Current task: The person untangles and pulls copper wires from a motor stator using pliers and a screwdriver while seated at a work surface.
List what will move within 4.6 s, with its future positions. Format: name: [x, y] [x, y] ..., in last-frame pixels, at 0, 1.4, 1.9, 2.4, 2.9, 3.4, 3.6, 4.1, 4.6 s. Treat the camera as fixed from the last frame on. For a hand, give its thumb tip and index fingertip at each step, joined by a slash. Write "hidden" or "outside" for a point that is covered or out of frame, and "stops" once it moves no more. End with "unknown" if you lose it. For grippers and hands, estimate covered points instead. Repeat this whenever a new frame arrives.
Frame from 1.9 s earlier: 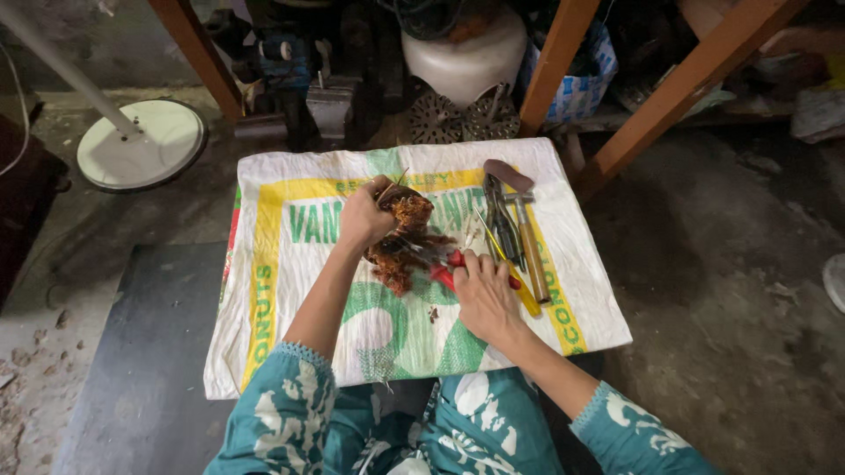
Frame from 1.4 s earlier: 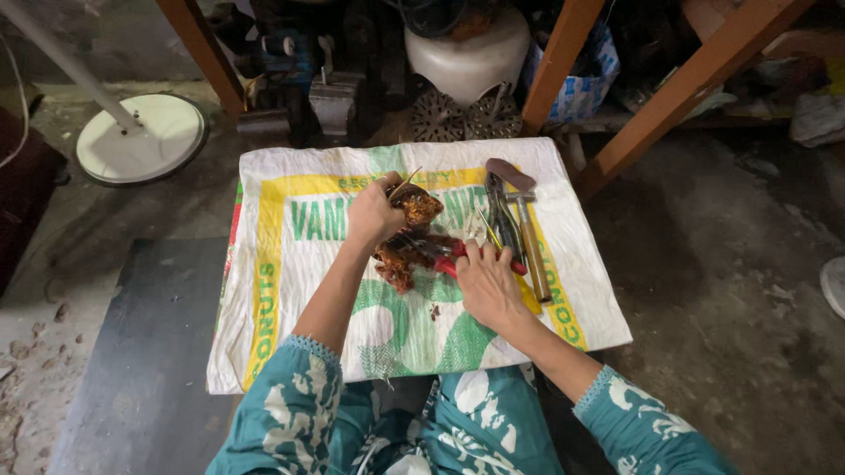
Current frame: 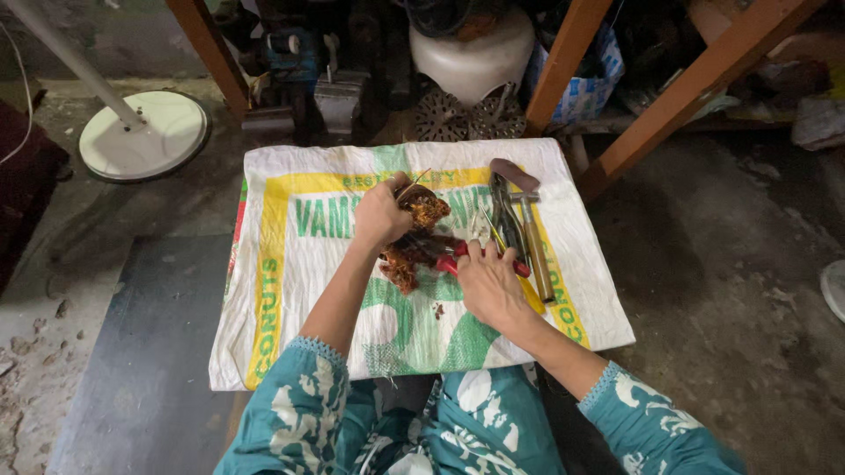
motor stator with copper windings: [411, 230] [388, 226] [388, 230] [411, 234] stops
left hand: [404, 211]/[408, 185] [370, 226]/[385, 194] [374, 225]/[386, 196] [400, 214]/[401, 181] [405, 214]/[411, 187] stops

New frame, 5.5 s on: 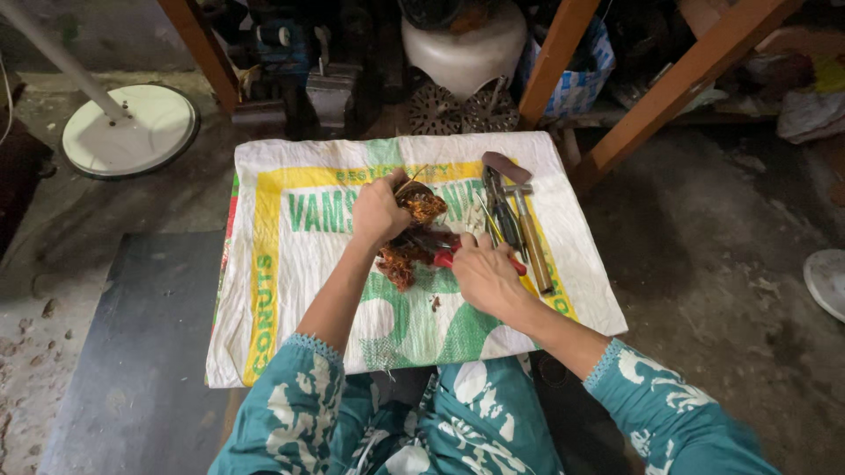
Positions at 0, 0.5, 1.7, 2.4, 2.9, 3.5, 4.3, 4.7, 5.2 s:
motor stator with copper windings: [407, 228] [395, 223] [389, 228] [395, 216] [401, 219] [408, 221] stops
red-handled pliers: [449, 251] [451, 255] [452, 255] [488, 263] [500, 252] [456, 255] [446, 249] stops
left hand: [402, 210]/[406, 183] [388, 218]/[398, 189] [372, 219]/[381, 193] [387, 215]/[392, 181] [399, 222]/[381, 179] [399, 209]/[390, 175] stops
right hand: [472, 275]/[472, 268] [476, 275]/[470, 265] [473, 268]/[463, 259] [497, 292]/[500, 268] [493, 273]/[483, 262] [468, 277]/[471, 267] [459, 269]/[464, 258] stops

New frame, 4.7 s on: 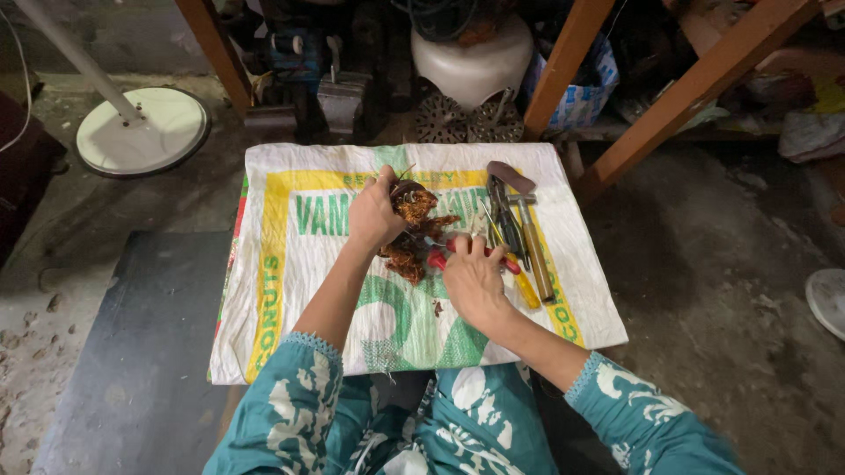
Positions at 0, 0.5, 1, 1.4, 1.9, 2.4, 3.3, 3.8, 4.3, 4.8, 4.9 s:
left hand: [404, 215]/[393, 180] [403, 217]/[393, 180] [403, 213]/[393, 178] [401, 221]/[397, 192] [382, 222]/[393, 197] [379, 219]/[386, 194] [405, 218]/[401, 187] [412, 219]/[409, 189] [414, 223]/[410, 187] [414, 215]/[405, 190] [409, 216]/[405, 192]
right hand: [459, 274]/[464, 266] [456, 270]/[464, 262] [459, 276]/[465, 273] [476, 283]/[470, 274] [472, 282]/[471, 276] [476, 276]/[469, 264] [475, 278]/[478, 268] [476, 284]/[478, 274] [475, 281]/[478, 273] [483, 283]/[480, 273] [483, 285]/[481, 275]

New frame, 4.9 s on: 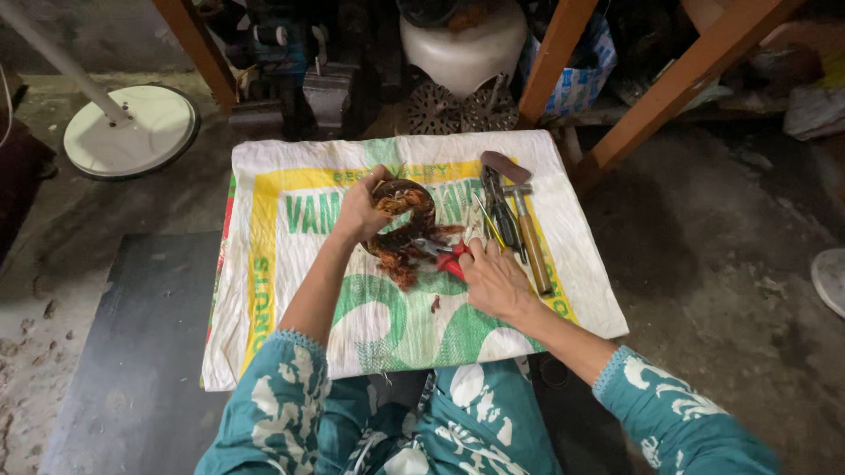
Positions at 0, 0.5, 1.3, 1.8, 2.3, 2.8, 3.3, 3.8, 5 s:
red-handled pliers: [452, 259] [451, 254] [455, 251] [460, 262] [448, 258] [442, 257] [440, 260] [442, 260] [477, 261]
left hand: [400, 211]/[395, 187] [380, 216]/[386, 190] [376, 216]/[389, 183] [408, 218]/[395, 190] [397, 214]/[389, 189] [401, 216]/[391, 187] [397, 218]/[396, 189] [397, 218]/[399, 190] [378, 214]/[372, 189]
right hand: [478, 279]/[476, 269] [472, 277]/[469, 270] [471, 267]/[467, 256] [479, 287]/[476, 270] [470, 281]/[470, 264] [459, 281]/[462, 269] [459, 290]/[462, 273] [459, 278]/[467, 272] [489, 284]/[492, 274]

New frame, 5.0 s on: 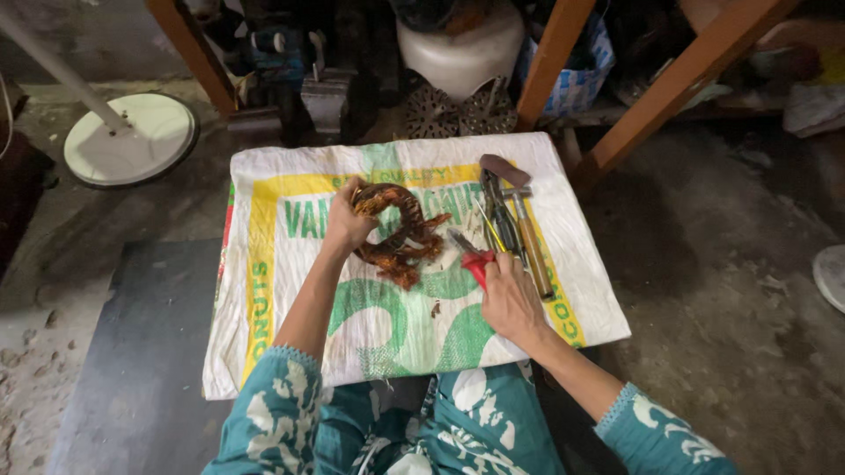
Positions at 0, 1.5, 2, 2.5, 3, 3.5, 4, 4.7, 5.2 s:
left hand: [378, 217]/[371, 192] [393, 219]/[377, 199] [402, 254]/[379, 207] [414, 208]/[366, 185] [409, 207]/[392, 203] [408, 198]/[400, 183] [424, 209]/[389, 193] [420, 196]/[401, 192] [419, 197]/[402, 193]
right hand: [489, 285]/[492, 275] [472, 225]/[485, 219] [452, 261]/[458, 252] [458, 256]/[463, 252] [455, 256]/[459, 256] [456, 255]/[458, 255] [438, 272]/[449, 247] [417, 277]/[421, 240] [417, 275]/[425, 240]

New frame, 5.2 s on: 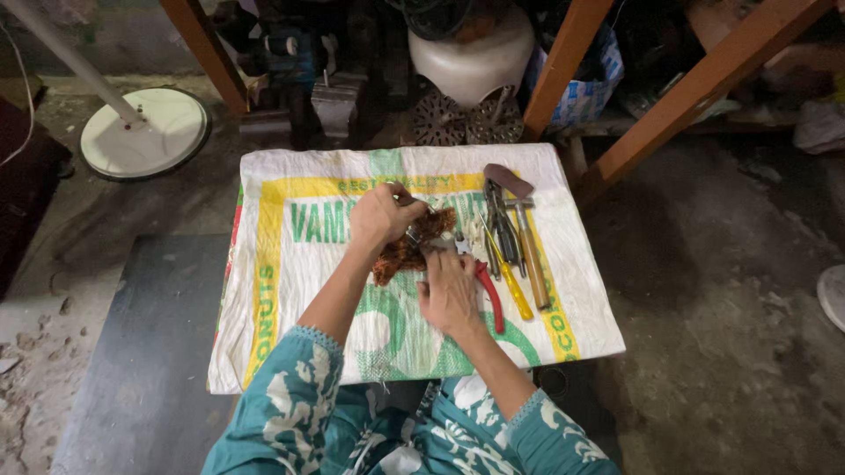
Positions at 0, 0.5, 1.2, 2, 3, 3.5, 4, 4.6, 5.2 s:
yellow-handled screwdriver: [507, 272] [507, 272] [507, 272] [507, 272] [507, 272] [507, 272] [503, 253] [498, 265] [485, 270]
left hand: [424, 206]/[407, 201] [430, 207]/[415, 198] [430, 205]/[413, 202] [426, 202]/[403, 195] [431, 200]/[410, 195] [429, 198]/[409, 191] [424, 198]/[402, 189] [416, 191]/[390, 184] [417, 192]/[392, 186]
right hand: [419, 284]/[428, 249] [427, 279]/[425, 262] [420, 279]/[411, 256] [420, 283]/[416, 262] [415, 290]/[415, 270] [417, 290]/[420, 271] [501, 268]/[509, 248] [504, 283]/[503, 254] [477, 270]/[471, 258]

